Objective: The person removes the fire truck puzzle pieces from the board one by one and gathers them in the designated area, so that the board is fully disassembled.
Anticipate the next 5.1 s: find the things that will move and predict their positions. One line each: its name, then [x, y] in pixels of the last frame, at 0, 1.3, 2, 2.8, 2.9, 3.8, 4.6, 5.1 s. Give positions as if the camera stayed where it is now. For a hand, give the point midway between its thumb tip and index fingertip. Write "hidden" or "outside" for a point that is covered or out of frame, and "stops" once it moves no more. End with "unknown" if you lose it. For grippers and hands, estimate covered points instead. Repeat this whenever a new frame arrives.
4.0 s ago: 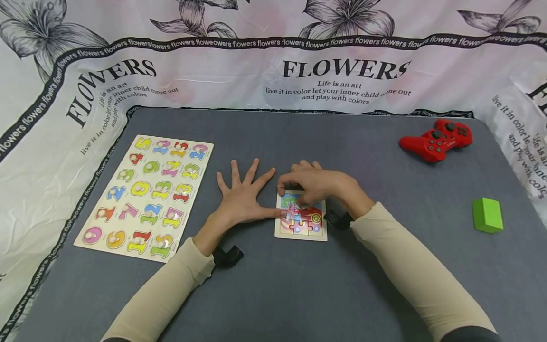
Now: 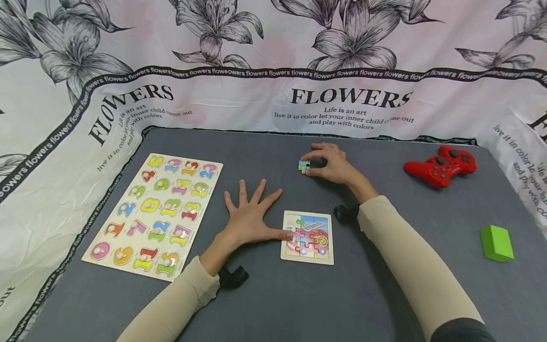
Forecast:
right hand: [308, 167] [309, 160] [312, 159] [309, 217] stops

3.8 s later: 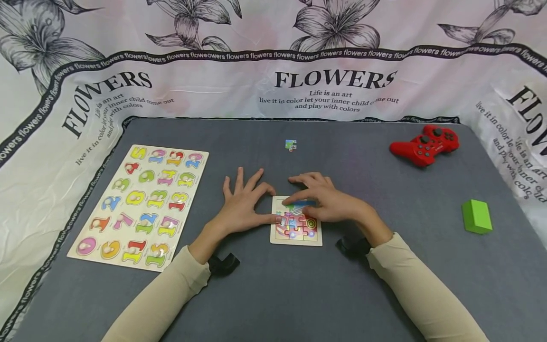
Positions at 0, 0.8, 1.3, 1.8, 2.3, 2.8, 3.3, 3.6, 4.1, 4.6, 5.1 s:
blue jigsaw piece with green tab: [296, 205] [296, 205] [296, 205] [297, 206] [296, 205] [297, 205] [296, 205] [297, 198] [309, 180] [318, 157] [314, 148]
right hand: [298, 206] [299, 206] [300, 205] [300, 205] [299, 205] [298, 206] [296, 202] [301, 196] [313, 178] [322, 154] [318, 145]

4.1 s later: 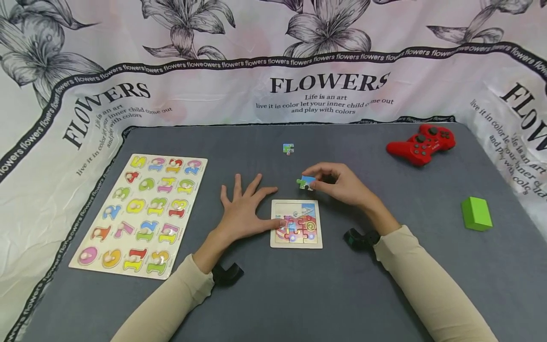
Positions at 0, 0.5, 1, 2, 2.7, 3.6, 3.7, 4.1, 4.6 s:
blue jigsaw piece with green tab: [306, 182] [315, 159] [311, 151] stops
right hand: [310, 180] [319, 156] [315, 147] [314, 149] [318, 149] [317, 149] [317, 149] [320, 149] [310, 184]

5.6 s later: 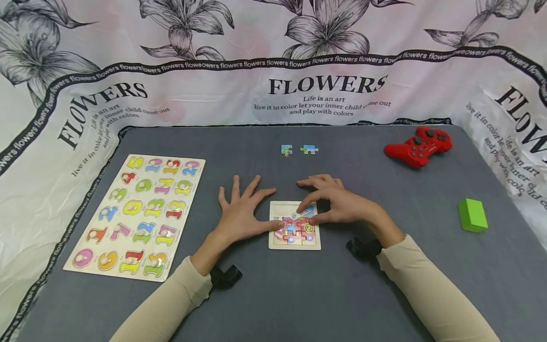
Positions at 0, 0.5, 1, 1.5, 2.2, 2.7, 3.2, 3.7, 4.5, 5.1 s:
blue jigsaw piece with ladder picture: [308, 211] [308, 211] [308, 211] [306, 209] [309, 209] [313, 200] [330, 178] [329, 147] stops
right hand: [308, 217] [308, 218] [308, 220] [306, 214] [308, 213] [313, 202] [331, 178] [331, 149] stops

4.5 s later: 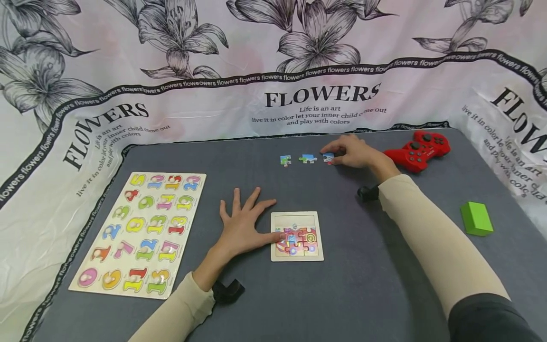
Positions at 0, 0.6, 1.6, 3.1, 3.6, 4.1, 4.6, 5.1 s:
right hand: [330, 157] [332, 158] [332, 158] [314, 165] [298, 209] [289, 230] stops

